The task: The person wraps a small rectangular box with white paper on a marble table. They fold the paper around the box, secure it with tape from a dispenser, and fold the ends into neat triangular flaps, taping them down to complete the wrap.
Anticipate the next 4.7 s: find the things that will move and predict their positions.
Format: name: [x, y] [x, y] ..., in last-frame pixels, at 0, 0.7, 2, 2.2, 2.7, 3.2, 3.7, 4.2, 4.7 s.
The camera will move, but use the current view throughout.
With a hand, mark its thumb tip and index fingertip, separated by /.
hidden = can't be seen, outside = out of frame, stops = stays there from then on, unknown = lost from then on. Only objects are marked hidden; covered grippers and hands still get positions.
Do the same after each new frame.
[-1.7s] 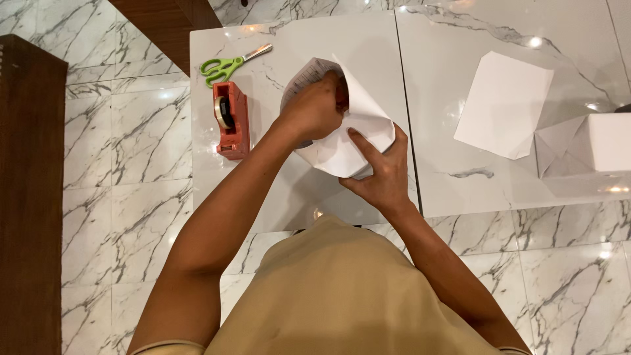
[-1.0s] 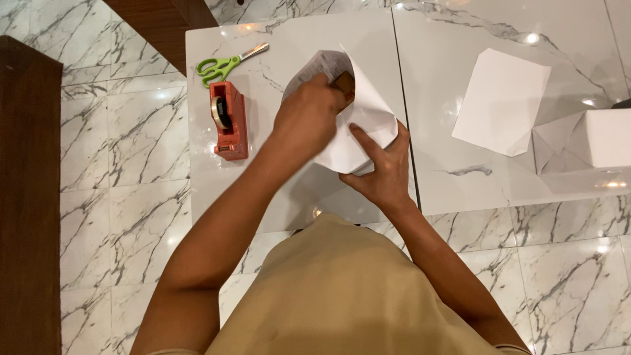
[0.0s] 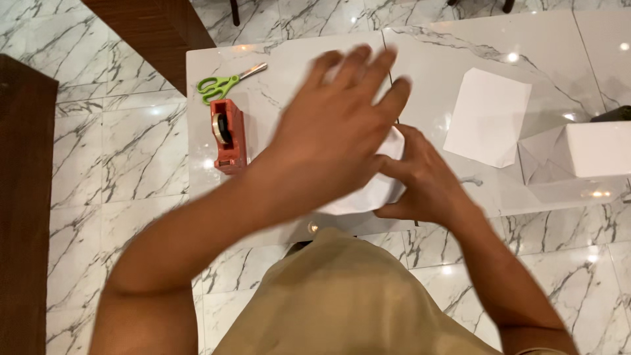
box wrapped in white paper: [370, 182] [365, 185] [360, 112] [357, 118] [360, 128] [358, 134] [367, 127] [362, 128] [359, 129]
left hand: [375, 144]/[388, 88] [380, 147]/[377, 137] [318, 113]/[322, 114] [327, 128]/[324, 118] [338, 141]/[325, 98] [333, 97]/[328, 75] [347, 141]/[323, 99] [338, 142]/[332, 106] [333, 139]/[324, 108]
right hand: [382, 209]/[366, 165] [412, 228]/[373, 174] [358, 152]/[378, 127] [371, 149]/[371, 136] [370, 152]/[389, 125] [374, 157]/[389, 128] [385, 154]/[389, 130] [370, 162]/[380, 124] [364, 158]/[401, 118]

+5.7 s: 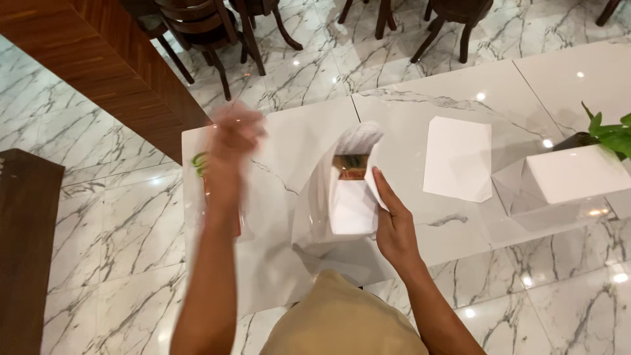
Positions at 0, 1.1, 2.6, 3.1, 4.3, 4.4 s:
box wrapped in white paper: [350, 187] [342, 206] [317, 231] [314, 232] [312, 230] [314, 226]
left hand: [250, 135]/[252, 114] [338, 228]/[314, 172] [306, 220]/[301, 205] [306, 219]/[297, 214] [306, 218]/[294, 201] [311, 227]/[287, 194]
right hand: [385, 214]/[372, 170] [334, 210]/[355, 193] [330, 203]/[327, 215] [332, 210]/[326, 209] [331, 221]/[328, 211] [336, 213]/[330, 207]

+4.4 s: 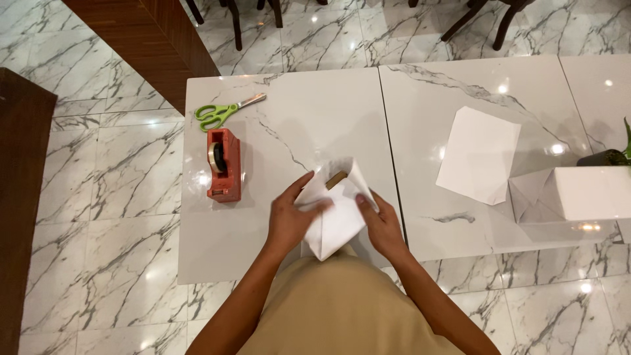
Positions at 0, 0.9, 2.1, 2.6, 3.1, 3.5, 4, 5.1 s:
box wrapped in white paper: [335, 209] [340, 199] [338, 206] [341, 205] [343, 199] stops
left hand: [334, 211]/[311, 172] [333, 186]/[300, 158] [313, 161]/[313, 156] [185, 164]/[192, 168] [215, 180]/[219, 181] [221, 192]/[225, 191] [219, 189]/[225, 194] [328, 201]/[322, 187]
right hand: [360, 199]/[352, 191] [335, 232]/[395, 177] [365, 193]/[360, 185] [370, 187]/[364, 190] [370, 181]/[365, 191] [372, 181]/[367, 192] [370, 183]/[364, 190] [374, 194]/[368, 189]

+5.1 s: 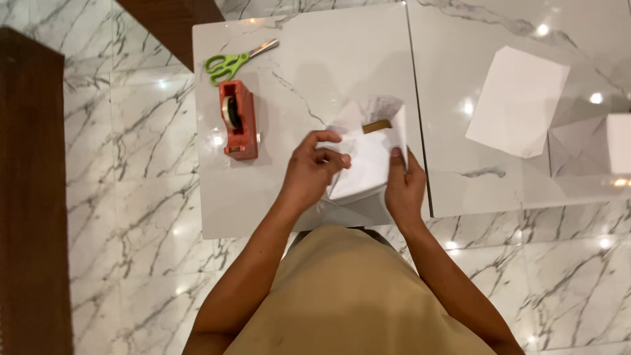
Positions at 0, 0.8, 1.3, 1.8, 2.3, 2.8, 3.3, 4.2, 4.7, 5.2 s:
box wrapped in white paper: [363, 156] [360, 157] [360, 161] [358, 163] [355, 164] [360, 163] [355, 164] [356, 160] [351, 168] [345, 181]
left hand: [345, 160]/[338, 145] [343, 164]/[328, 168] [343, 168]/[326, 168] [344, 170]/[323, 174] [338, 192]/[304, 197] [351, 155]/[311, 125] [342, 181]/[324, 151] [321, 155]/[320, 153] [339, 145]/[336, 151] [325, 122]/[317, 89]
right hand: [396, 152]/[388, 146] [391, 162]/[392, 141] [391, 161]/[393, 140] [389, 162]/[391, 140] [391, 163]/[390, 148] [395, 160]/[385, 157] [389, 156]/[379, 159] [392, 149]/[382, 155] [386, 166]/[377, 135] [388, 173]/[366, 142]

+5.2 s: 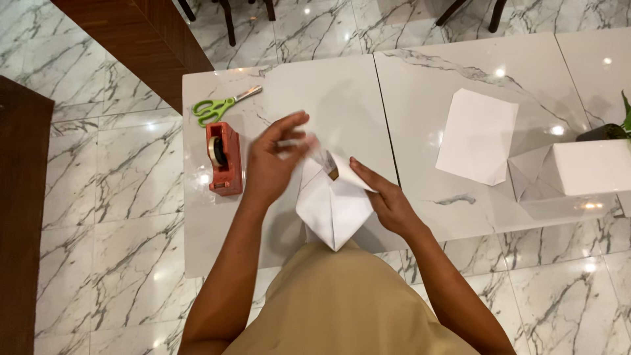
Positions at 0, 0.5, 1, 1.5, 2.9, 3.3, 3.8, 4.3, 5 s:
box wrapped in white paper: [333, 200] [339, 199] [341, 180] [337, 180] [344, 182] [339, 182] [341, 181] [346, 186] [349, 188]
left hand: [313, 145]/[305, 116] [325, 172]/[326, 178] [335, 185]/[315, 166] [334, 184]/[316, 168] [340, 178]/[326, 176] [319, 170]/[299, 144] [340, 173]/[323, 159] [342, 174]/[331, 157] [316, 180]/[314, 167]
right hand: [373, 192]/[351, 163] [373, 193]/[354, 164] [378, 191]/[372, 160] [372, 198]/[359, 166] [342, 221]/[343, 184] [344, 222]/[342, 187] [341, 223]/[326, 215] [359, 188]/[366, 158] [356, 187]/[365, 176]

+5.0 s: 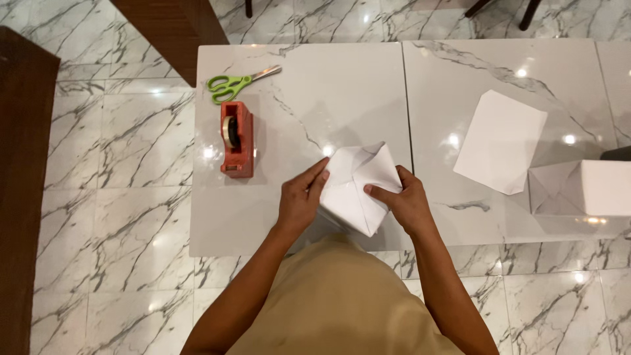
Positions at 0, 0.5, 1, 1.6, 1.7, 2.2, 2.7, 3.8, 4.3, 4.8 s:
box wrapped in white paper: [359, 187] [354, 187] [352, 180] [348, 181] [347, 181] [351, 183] [351, 182] [349, 181] [348, 186] [366, 186]
left hand: [325, 176]/[324, 162] [221, 153]/[227, 162] [227, 168]/[232, 167] [228, 168]/[236, 172] [228, 164]/[232, 172] [229, 167]/[225, 165] [225, 169]/[228, 177] [222, 169]/[220, 171] [268, 181]/[262, 184] [355, 209]/[349, 213]
right hand: [367, 187]/[376, 176] [370, 184]/[399, 168] [371, 180]/[370, 168] [357, 207]/[365, 167] [355, 210]/[364, 167] [351, 221]/[361, 169] [353, 221]/[363, 169] [351, 224]/[358, 170] [357, 218]/[357, 174] [363, 233]/[365, 173]

